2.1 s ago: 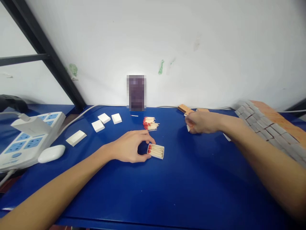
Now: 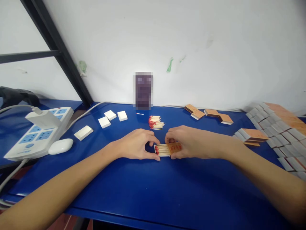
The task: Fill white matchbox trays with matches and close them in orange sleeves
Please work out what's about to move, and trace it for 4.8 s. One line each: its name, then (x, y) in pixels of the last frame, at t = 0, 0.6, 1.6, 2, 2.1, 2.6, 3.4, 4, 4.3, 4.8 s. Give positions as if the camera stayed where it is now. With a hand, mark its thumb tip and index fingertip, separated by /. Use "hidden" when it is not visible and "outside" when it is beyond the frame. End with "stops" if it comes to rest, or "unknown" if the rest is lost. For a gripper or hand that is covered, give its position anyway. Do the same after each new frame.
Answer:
orange matchbox sleeve: (175, 148) (173, 145) (270, 112) (255, 128) (254, 128) (251, 130) (256, 133) stops
white matchbox tray: (122, 116) (122, 116) (122, 116) (122, 116) (122, 116) (122, 116) (123, 115) (124, 114) (136, 116) (153, 141)
orange matchbox sleeve: (190, 109) (190, 109) (190, 109) (190, 109) (190, 109) (190, 109) (190, 109) (185, 114) (181, 120) (178, 117)
left hand: (161, 162)/(160, 149) (158, 146)/(165, 142) (154, 141)/(151, 143) (154, 142)/(151, 144) (154, 142)/(151, 144) (154, 142)/(151, 144) (137, 116)/(137, 120) (128, 116)/(126, 112) (136, 112)/(136, 116) (161, 146)/(147, 144)
right hand: (174, 156)/(171, 150) (172, 154)/(171, 147) (260, 114)/(253, 109) (253, 134)/(241, 126) (255, 134)/(241, 125) (254, 134)/(237, 124) (207, 115)/(203, 102) (186, 121)/(183, 113) (184, 126)/(179, 118) (184, 121)/(178, 113)

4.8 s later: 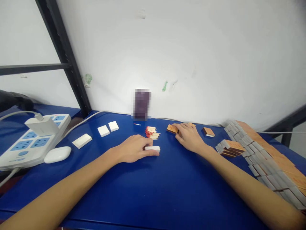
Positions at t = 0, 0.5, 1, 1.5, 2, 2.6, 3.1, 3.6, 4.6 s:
white matchbox tray: (153, 150) (153, 154) (156, 161) stops
orange matchbox sleeve: (173, 129) (173, 138) hidden hidden hidden hidden hidden hidden hidden
left hand: (160, 154)/(146, 152) (156, 163)/(153, 149) (148, 141)/(145, 141) (146, 141)/(149, 140) (148, 141)/(149, 141) (150, 141)/(150, 143) (150, 141)/(149, 143) stops
right hand: (177, 133)/(172, 126) (177, 143)/(169, 131) (159, 138)/(157, 138) (158, 140)/(157, 142) (158, 142)/(158, 143) (159, 142)/(158, 144) (159, 141)/(158, 143) (158, 142)/(158, 144) (158, 145)/(159, 148)

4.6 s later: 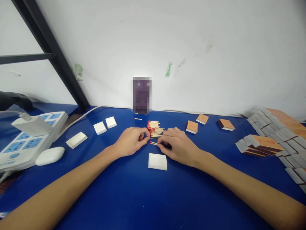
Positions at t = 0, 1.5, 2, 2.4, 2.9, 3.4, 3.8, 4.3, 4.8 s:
left hand: (148, 138)/(148, 140) (150, 140)/(150, 140) (148, 139)/(154, 136) (147, 140)/(154, 137) (147, 140)/(155, 134) (147, 140)/(154, 135) (148, 141)/(151, 140) (147, 139)/(153, 134) (147, 139)/(153, 135)
right hand: (159, 143)/(161, 147) (162, 137)/(161, 139) (163, 137)/(158, 138) (163, 137)/(157, 136) (163, 137)/(157, 138) (163, 138)/(158, 140) (162, 138)/(159, 141) (163, 138)/(156, 136) (165, 139)/(156, 136)

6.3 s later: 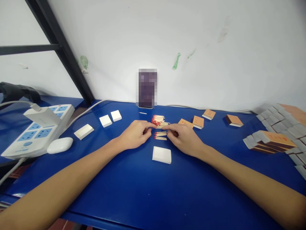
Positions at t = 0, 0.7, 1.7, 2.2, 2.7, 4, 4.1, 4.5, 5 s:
left hand: (150, 131)/(159, 128) (150, 131)/(158, 130) (150, 131)/(158, 131) (151, 133)/(157, 134) (151, 134)/(159, 130) stops
right hand: (170, 132)/(161, 130) (170, 131)/(161, 130) (170, 131)/(162, 131) (169, 132)/(163, 135) (169, 132)/(165, 136) (163, 135)/(161, 132) (163, 135)/(161, 132) (164, 133)/(162, 132) (165, 132)/(161, 132)

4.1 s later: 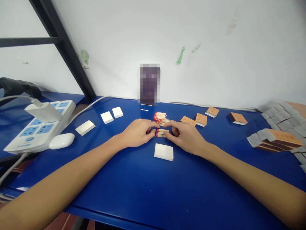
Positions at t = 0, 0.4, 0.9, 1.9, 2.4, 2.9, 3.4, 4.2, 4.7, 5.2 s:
bunch of red-tipped matches: (162, 134) (162, 133) (162, 133) (162, 134) (161, 134) (162, 133) (162, 133) (162, 152) (162, 153) (166, 153)
left hand: (154, 131)/(161, 129) (154, 131)/(161, 130) (155, 131)/(162, 129) (162, 134)/(161, 132) (161, 136)/(159, 133) (161, 134)/(156, 133) (160, 134)/(157, 134) (159, 157)/(156, 154) (160, 158)/(156, 153) (165, 164)/(158, 151)
right hand: (165, 132)/(163, 129) (166, 130)/(164, 129) (167, 129)/(163, 129) (164, 135)/(163, 138) (165, 133)/(163, 138) (164, 133)/(164, 137) (165, 135)/(165, 138) (165, 150)/(173, 159) (169, 151)/(180, 163) (173, 135)/(175, 144)

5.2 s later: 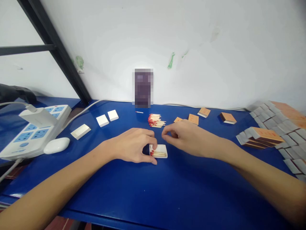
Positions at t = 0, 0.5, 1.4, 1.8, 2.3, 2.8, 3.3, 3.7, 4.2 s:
left hand: (158, 165)/(152, 152) (153, 134)/(154, 136) (149, 136)/(153, 136) (149, 126)/(147, 128) (144, 125)/(148, 121) (146, 129)/(147, 119) (148, 130)/(151, 126) stops
right hand: (166, 136)/(168, 145) (164, 126)/(160, 122) (166, 125)/(160, 121) (163, 128)/(160, 129) (161, 129)/(157, 129) (162, 130)/(161, 132) (164, 128)/(160, 129) stops

